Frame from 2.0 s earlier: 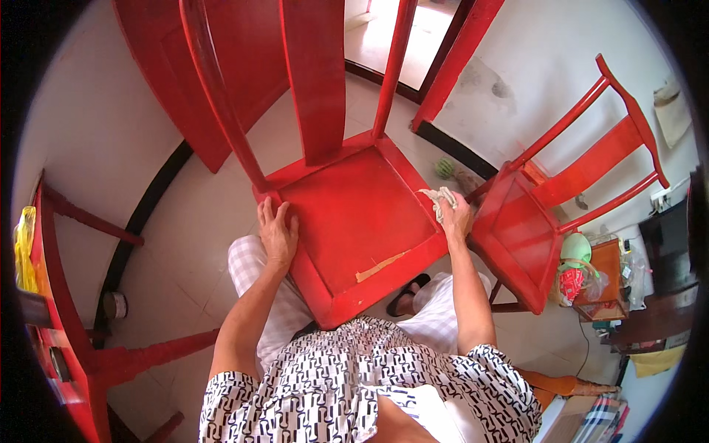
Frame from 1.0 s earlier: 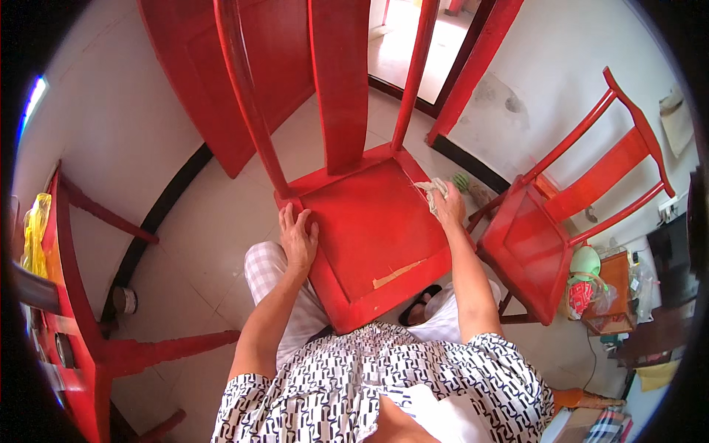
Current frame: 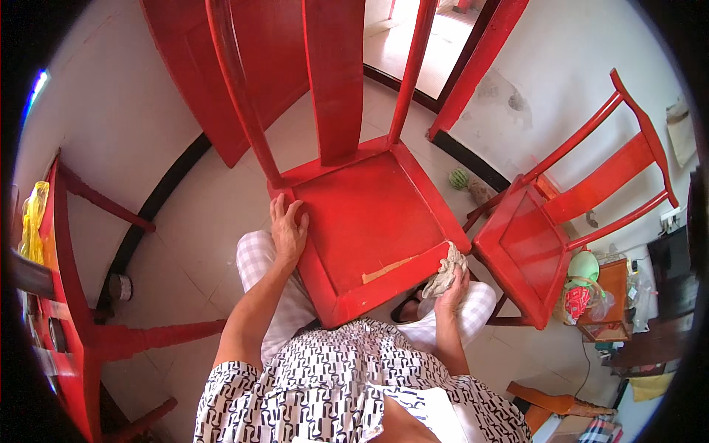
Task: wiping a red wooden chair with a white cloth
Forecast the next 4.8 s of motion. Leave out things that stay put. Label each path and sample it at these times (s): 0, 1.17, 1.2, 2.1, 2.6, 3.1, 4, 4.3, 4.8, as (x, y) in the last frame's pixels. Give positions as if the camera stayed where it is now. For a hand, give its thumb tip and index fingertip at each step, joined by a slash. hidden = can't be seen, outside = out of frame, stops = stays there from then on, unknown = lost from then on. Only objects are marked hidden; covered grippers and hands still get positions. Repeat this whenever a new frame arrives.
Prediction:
red wooden chair with chipped seat: (362, 219) (330, 175) (328, 173) (311, 165) (286, 167) (247, 159) (205, 163) (212, 167) (195, 182)
white cloth: (445, 272) (426, 206) (423, 201) (404, 192) (374, 185) (324, 166) (280, 186) (315, 167) (286, 178)
left hand: (304, 216)/(300, 202) (280, 185)/(276, 176) (277, 182)/(273, 173) (260, 185)/(257, 198) (237, 192)/(234, 201) (203, 194)/(202, 202) (221, 195)/(207, 192) (194, 212)/(178, 212) (175, 241)/(173, 250)
right hand: (459, 266)/(458, 258) (431, 195)/(427, 190) (427, 190)/(423, 185) (403, 176)/(404, 175) (369, 171)/(372, 166) (315, 157)/(329, 150) (268, 174)/(277, 167) (303, 154)/(313, 145) (279, 171)/(284, 164)

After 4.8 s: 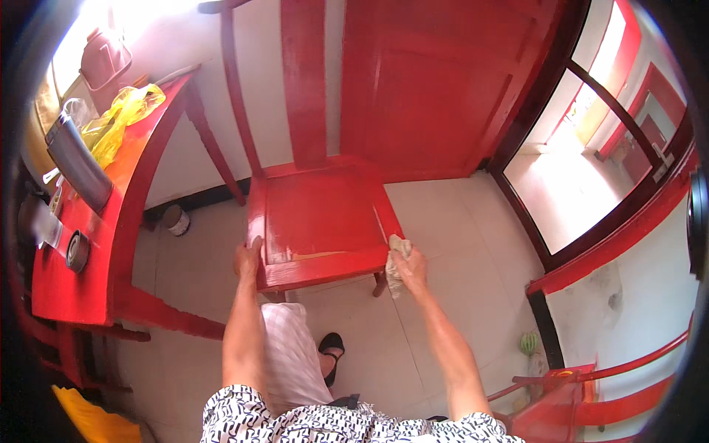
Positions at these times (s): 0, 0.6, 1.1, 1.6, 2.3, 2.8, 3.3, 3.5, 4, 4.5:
red wooden chair with chipped seat: (316, 208) (296, 194) (278, 183) (285, 176) (418, 265) stops
red wooden chair: (554, 415) (554, 415) (554, 415) (554, 415) (554, 415) (554, 415) (554, 415) (554, 415) (548, 429) (542, 428)
white cloth: (397, 261) (364, 239) (359, 223) (356, 217) (496, 390) (512, 395) (516, 377) (520, 378) (520, 382) (512, 423)
left hand: (261, 239)/(253, 242) (236, 223)/(228, 236) (236, 212)/(227, 227) (236, 207)/(227, 219) (263, 219)/(267, 208) (328, 238)/(333, 234) (438, 280)/(444, 278) (447, 335)/(453, 331) (515, 369)/(515, 348) (516, 362)/(514, 342)
right hand: (395, 252)/(402, 247) (360, 232)/(373, 228) (356, 214)/(367, 213) (352, 208)/(364, 204) (503, 387)/(506, 384) (506, 399)/(520, 398) (512, 383)/(518, 383) (514, 385)/(520, 387) (511, 388)/(522, 390) (500, 431)/(513, 425)

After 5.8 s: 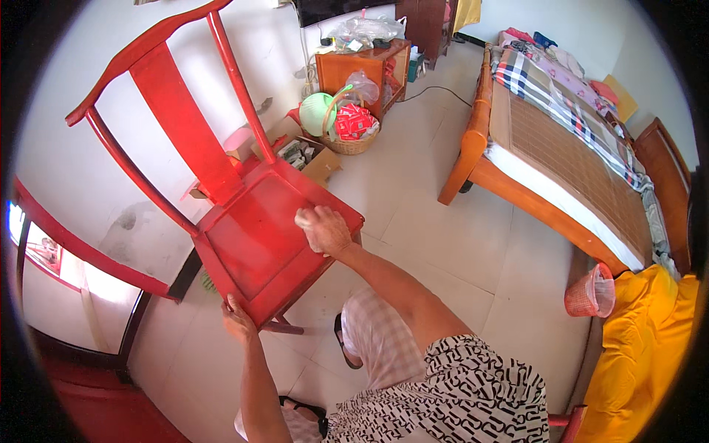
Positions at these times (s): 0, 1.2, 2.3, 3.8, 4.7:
red wooden chair: (271, 230) (252, 240) (237, 250) (251, 243) (236, 276)
white cloth: (304, 219) (309, 218) (259, 294) (255, 292) (265, 292)
left hand: (229, 294)/(226, 298) (234, 291)/(230, 295) (233, 296)/(233, 298) (228, 298)/(228, 300) (240, 302)/(249, 308)
right hand: (305, 234)/(300, 220) (313, 225)/(312, 209) (262, 294)/(254, 282) (265, 295)/(255, 280) (270, 297)/(264, 286)

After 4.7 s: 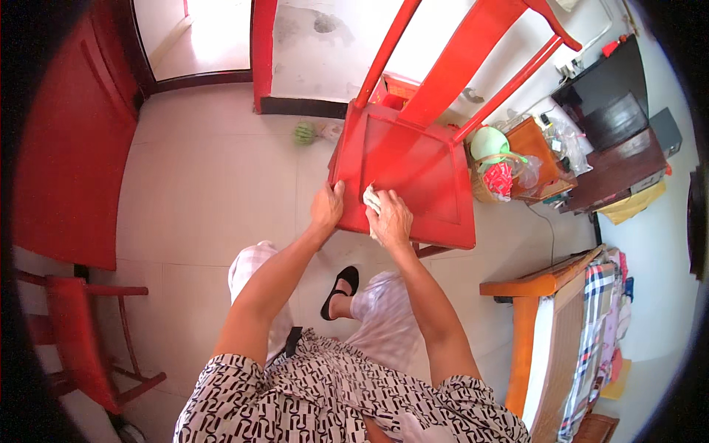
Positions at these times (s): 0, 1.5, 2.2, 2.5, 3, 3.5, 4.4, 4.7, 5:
red wooden chair: (408, 177) (384, 190) (390, 188) (387, 188) (376, 182) (376, 188) (391, 186) stops
white cloth: (372, 202) (329, 140) (345, 161) (355, 137) (375, 130) (361, 132) (373, 245) (425, 227) (434, 204)
left hand: (341, 181)/(332, 191) (327, 183)/(331, 193) (337, 190)/(332, 194) (340, 198)/(332, 196) (345, 201)/(335, 201) (342, 195)/(333, 201) (322, 179)/(328, 189) (338, 190)/(337, 197) (350, 200)/(336, 197)
right hand: (370, 208)/(378, 198) (325, 135)/(332, 121) (345, 164)/(354, 150) (352, 132)/(364, 124) (359, 106)/(371, 103) (358, 116)/(366, 110) (377, 255)/(375, 235) (423, 225)/(430, 215) (434, 190)/(441, 185)

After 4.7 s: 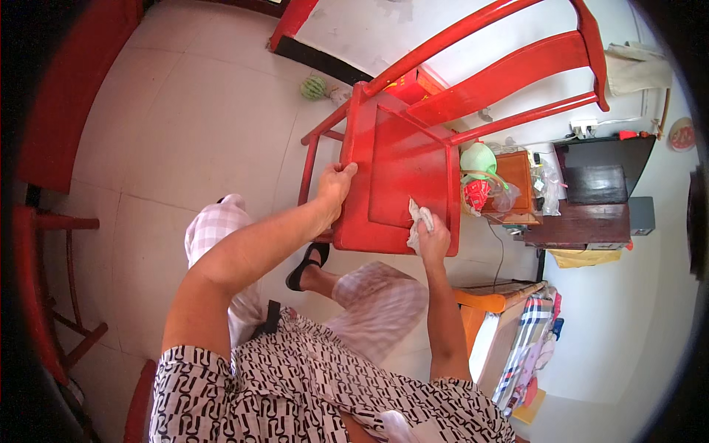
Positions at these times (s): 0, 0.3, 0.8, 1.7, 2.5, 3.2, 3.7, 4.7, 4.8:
white cloth: (419, 224) (429, 204) (429, 149) (403, 128) (393, 113) (372, 187) (374, 192) (362, 179) (362, 179)
left hand: (353, 163)/(345, 169) (360, 177)/(343, 169) (365, 183)/(341, 171) (364, 182)/(340, 170) (361, 178)/(340, 171) (356, 160)/(341, 169) (345, 167)/(335, 163) (340, 160)/(323, 159) (337, 159)/(320, 159)
right hand: (418, 222)/(426, 214) (434, 191)/(440, 189) (430, 139)/(440, 133) (398, 124)/(403, 113) (384, 119)/(394, 104) (376, 199)/(379, 177) (368, 204)/(381, 184) (352, 188)/(369, 173) (352, 187)/(368, 173)

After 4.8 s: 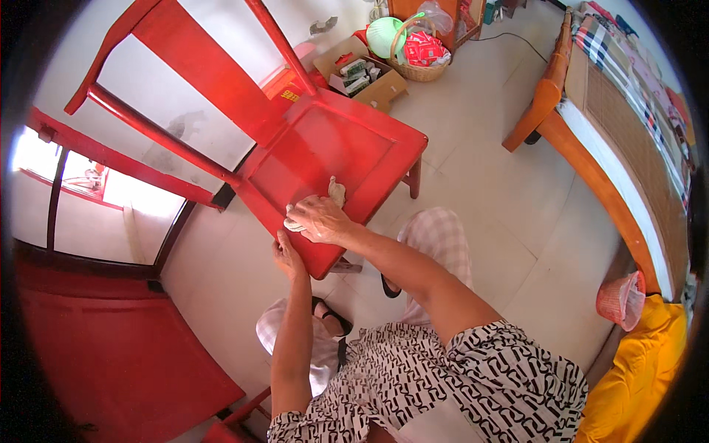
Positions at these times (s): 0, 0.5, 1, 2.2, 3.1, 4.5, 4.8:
red wooden chair: (325, 164) (324, 166) (325, 166) (320, 178) (311, 195) (310, 205) (306, 212)
white cloth: (297, 219) (293, 221) (298, 219) (322, 174) (316, 114) (323, 108) (326, 118)
left hand: (278, 230)/(284, 234) (289, 247)/(295, 249) (290, 244)/(295, 243) (280, 232)/(282, 234) (275, 249)/(279, 252) (273, 260)/(277, 262) (274, 263)/(277, 264)
right hand: (302, 229)/(293, 213) (300, 230)/(290, 214) (302, 228)/(291, 210) (320, 182)/(314, 166) (318, 123)/(313, 106) (326, 112)/(321, 101) (322, 119)/(320, 109)

